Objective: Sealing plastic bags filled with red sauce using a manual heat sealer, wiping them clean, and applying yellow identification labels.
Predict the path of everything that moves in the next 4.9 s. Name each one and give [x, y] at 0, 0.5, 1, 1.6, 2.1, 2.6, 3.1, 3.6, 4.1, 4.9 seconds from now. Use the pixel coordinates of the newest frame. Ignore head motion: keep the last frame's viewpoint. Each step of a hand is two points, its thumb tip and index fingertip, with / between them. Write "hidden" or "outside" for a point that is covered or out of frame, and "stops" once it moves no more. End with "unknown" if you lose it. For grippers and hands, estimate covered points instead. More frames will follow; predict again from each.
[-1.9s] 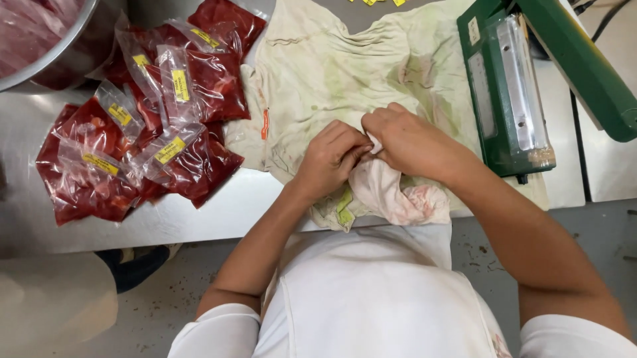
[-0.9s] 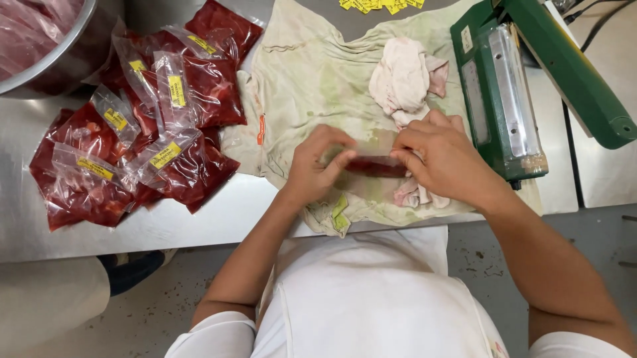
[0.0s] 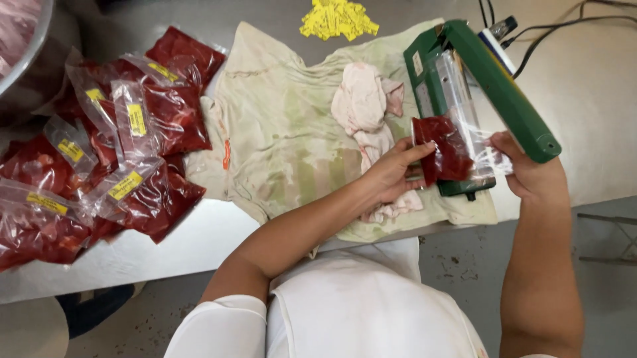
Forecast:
clear bag of red sauce: [453, 149] [446, 119] [448, 113] [450, 115] [450, 114] [451, 114] [447, 111] [449, 112] [444, 110] [438, 116]
green heat sealer lever: [502, 89] [502, 89] [502, 89] [502, 89] [502, 89] [502, 89] [502, 89] [502, 89] [479, 90] [472, 93]
left hand: [432, 145]/[425, 142] [456, 107]/[417, 105] [459, 103]/[419, 103] [462, 105]/[420, 105] [465, 105]/[421, 106] [462, 102]/[421, 105] [459, 106]/[417, 106] [464, 107]/[421, 104] [460, 104]/[422, 106] [439, 109]/[427, 99]
right hand: [494, 134]/[497, 141] [487, 98]/[482, 101] [491, 89]/[489, 97] [500, 121]/[492, 135] [485, 83]/[476, 83] [497, 127]/[497, 133] [494, 130]/[500, 130] [486, 100]/[483, 111] [517, 126]/[509, 106] [509, 135]/[503, 114]

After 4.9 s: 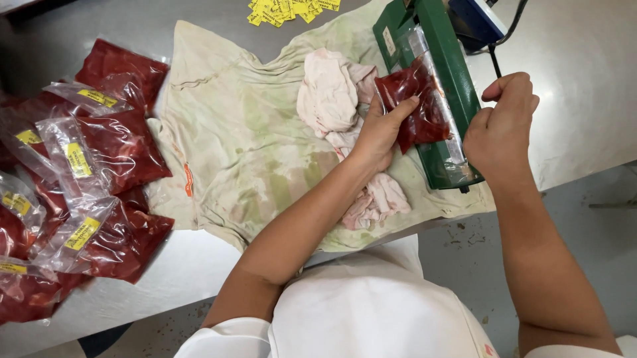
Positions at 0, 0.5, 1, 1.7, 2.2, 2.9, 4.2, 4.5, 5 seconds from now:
clear bag of red sauce: [418, 104] [417, 105] [421, 95] [366, 157] [395, 215] [429, 157] [416, 102] stops
green heat sealer lever: [453, 78] [452, 80] [480, 68] [474, 80] [474, 80] [474, 80] [443, 71] [446, 65] [447, 66]
left hand: [416, 98]/[404, 84] [422, 98]/[406, 84] [423, 88]/[413, 73] [298, 147]/[357, 139] [368, 201]/[384, 186] [414, 162]/[408, 140] [407, 97]/[399, 90] [411, 97]/[406, 92] [421, 94]/[418, 88]
right hand: [500, 123]/[491, 99] [500, 122]/[489, 102] [549, 59]/[554, 33] [386, 136]/[388, 140] [439, 207]/[418, 218] [484, 137]/[487, 156] [495, 122]/[487, 92] [493, 109]/[488, 90] [497, 115]/[489, 91]

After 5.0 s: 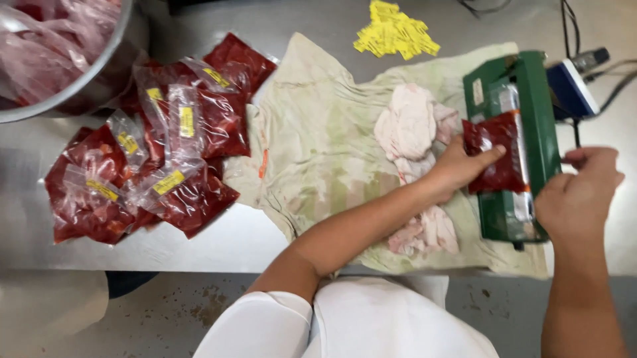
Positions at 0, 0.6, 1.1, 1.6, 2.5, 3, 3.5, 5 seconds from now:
clear bag of red sauce: [498, 153] [469, 160] [361, 195] [356, 200] [356, 201] [331, 194] [336, 192] [343, 196]
white pink-stained rag: [412, 135] [412, 135] [412, 135] [412, 135] [412, 135] [374, 154] [382, 200] [436, 229]
green heat sealer lever: [538, 127] [557, 145] stops
left hand: [505, 146]/[499, 141] [464, 148]/[465, 133] [353, 183]/[352, 171] [351, 197]/[361, 172] [351, 197]/[361, 173] [304, 213]/[294, 214] [301, 214]/[296, 215] [295, 214]/[293, 209]
right hand: [577, 184]/[574, 161] [519, 205]/[549, 174] [395, 200]/[396, 205] [378, 208]/[372, 218] [392, 197]/[395, 195] [353, 194]/[344, 161] [371, 167]/[369, 144] [392, 259]/[393, 229]

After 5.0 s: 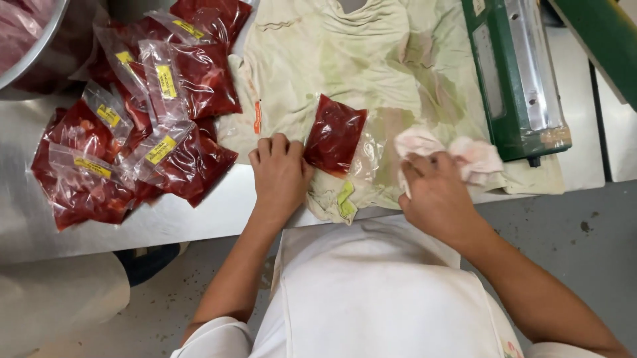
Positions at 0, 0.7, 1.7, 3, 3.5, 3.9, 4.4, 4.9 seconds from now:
left hand: [300, 165]/[297, 160] [361, 177]/[356, 175] [353, 169]/[348, 174] [352, 188]/[350, 188] [352, 170]/[347, 173] [348, 190]/[343, 180] [347, 191]/[345, 192] [346, 163]/[350, 157]
right hand: [406, 196]/[403, 165] [406, 170]/[392, 152] [376, 184]/[366, 171] [380, 181]/[361, 173] [382, 182]/[358, 163] [381, 180]/[357, 170] [380, 168]/[362, 152] [425, 145]/[421, 137]

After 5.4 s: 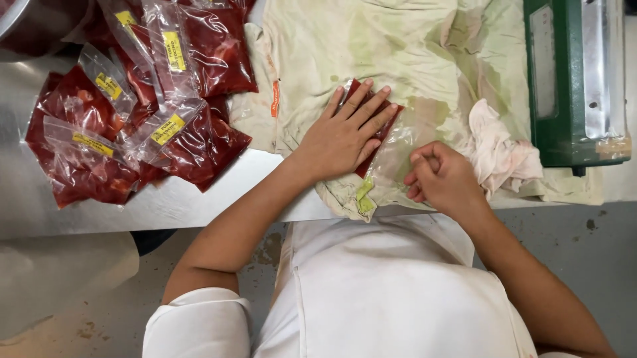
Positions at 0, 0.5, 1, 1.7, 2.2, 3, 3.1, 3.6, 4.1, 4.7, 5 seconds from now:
clear bag of red sauce: [380, 131] [383, 131] [369, 125] [369, 124] [368, 126] [395, 129] [435, 152] [572, 80] [556, 59] [546, 60] [546, 59]
green heat sealer lever: outside outside outside outside outside outside outside outside outside [635, 20] outside
yellow label: hidden hidden hidden outside [393, 152] [406, 134] [463, 148] [629, 71] [608, 51] [598, 50] [599, 50]
left hand: [381, 140]/[396, 106] [379, 139]/[395, 105] [402, 181]/[383, 162] [382, 168]/[378, 166] [381, 167]/[375, 167] [358, 124]/[353, 96] [395, 145]/[422, 116] [553, 86]/[541, 59] [540, 65]/[525, 32] [527, 67]/[514, 38] [529, 69]/[517, 38]
right hand: [415, 158]/[411, 160] [416, 155]/[411, 157] outside outside [400, 141]/[418, 119] [411, 144]/[411, 148] [472, 164]/[472, 162] outside outside outside outside

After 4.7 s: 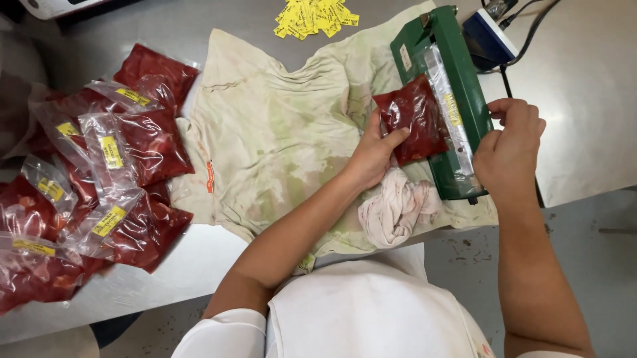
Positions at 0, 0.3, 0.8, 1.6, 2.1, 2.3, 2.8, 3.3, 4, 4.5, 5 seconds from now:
clear bag of red sauce: [420, 119] [419, 119] [421, 118] [375, 162] [355, 210] [360, 221] [364, 238] [354, 234] [463, 186] [446, 115] [437, 116]
green heat sealer lever: [465, 89] [464, 90] [463, 84] [501, 99] [501, 99] [501, 99] [501, 99] [501, 99] [501, 99] [501, 99] [471, 89]
yellow label: [452, 109] [452, 110] [452, 110] [407, 167] [387, 217] [399, 229] [393, 248] [366, 260] [498, 183] [479, 110] hidden
left hand: [406, 128]/[396, 105] [407, 129]/[397, 104] [414, 127]/[401, 104] [360, 177]/[343, 126] [336, 224]/[323, 169] [325, 228]/[322, 180] [319, 222]/[339, 202] [320, 210]/[339, 202] [434, 184]/[431, 166] [424, 120]/[415, 102] [423, 120]/[416, 100]
right hand: [506, 138]/[494, 113] [506, 141]/[497, 111] [508, 141]/[496, 114] [422, 157]/[414, 157] [394, 211]/[385, 207] [407, 213]/[402, 218] [403, 232]/[399, 236] [386, 243]/[383, 247] [505, 162]/[507, 172] [492, 95]/[483, 105] [523, 123]/[509, 99]

